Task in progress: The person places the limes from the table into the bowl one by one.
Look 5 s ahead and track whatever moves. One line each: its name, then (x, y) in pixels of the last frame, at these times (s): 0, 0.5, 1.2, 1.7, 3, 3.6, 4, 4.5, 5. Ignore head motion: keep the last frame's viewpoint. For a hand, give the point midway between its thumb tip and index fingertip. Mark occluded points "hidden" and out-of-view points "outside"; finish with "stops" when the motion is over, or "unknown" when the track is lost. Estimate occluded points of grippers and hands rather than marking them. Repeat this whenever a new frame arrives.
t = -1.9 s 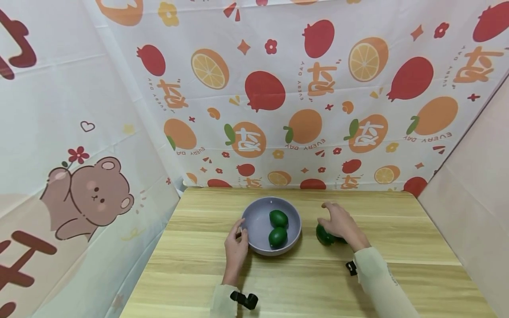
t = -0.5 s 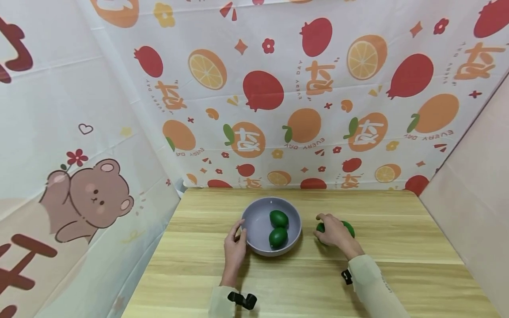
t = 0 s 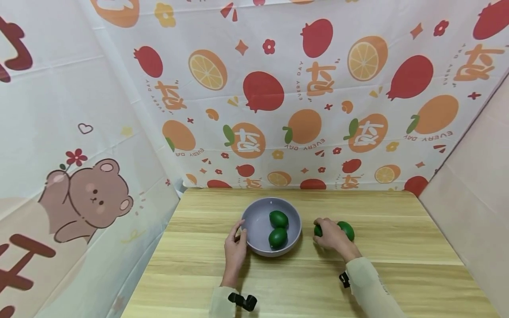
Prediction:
green lime: (320, 231) (318, 231) (318, 231) (318, 230) (318, 210) (305, 203) (297, 202) (284, 204) (272, 207)
right hand: (301, 231) (300, 232) (303, 232) (302, 231) (299, 209) (285, 201) (276, 201) (263, 202) (252, 207)

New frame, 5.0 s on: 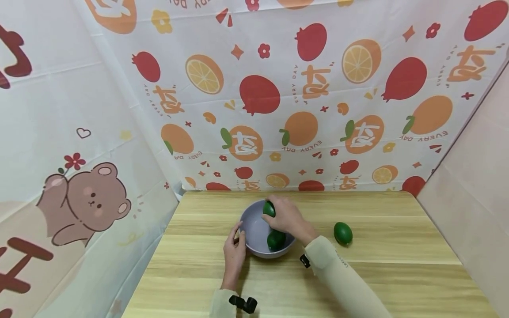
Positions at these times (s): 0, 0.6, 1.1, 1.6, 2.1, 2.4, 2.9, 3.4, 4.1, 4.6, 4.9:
green lime: (270, 209) (261, 219) (259, 227) (257, 229) (257, 231) (259, 233) (260, 237) stops
right hand: (250, 209) (242, 219) (239, 226) (238, 227) (238, 230) (239, 233) (240, 237) (240, 238) (240, 237) (240, 232) (241, 224)

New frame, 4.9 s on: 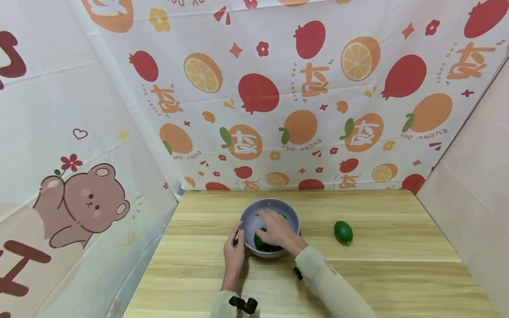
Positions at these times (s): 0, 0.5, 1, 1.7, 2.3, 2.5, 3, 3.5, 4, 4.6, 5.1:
right hand: (241, 223) (249, 208) (265, 196) (293, 193) (312, 196) (316, 200) (321, 209) (323, 218) (323, 224) stops

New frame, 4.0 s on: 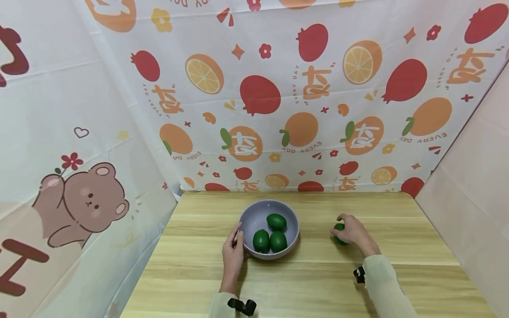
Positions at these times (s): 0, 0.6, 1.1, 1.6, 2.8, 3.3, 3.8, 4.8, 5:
green lime: (340, 233) (339, 231) (339, 229) (338, 228) (330, 210) (324, 203) (311, 199) (286, 201) (280, 202)
right hand: (322, 226) (322, 230) (323, 229) (322, 227) (314, 209) (307, 202) (293, 198) (267, 199) (262, 201)

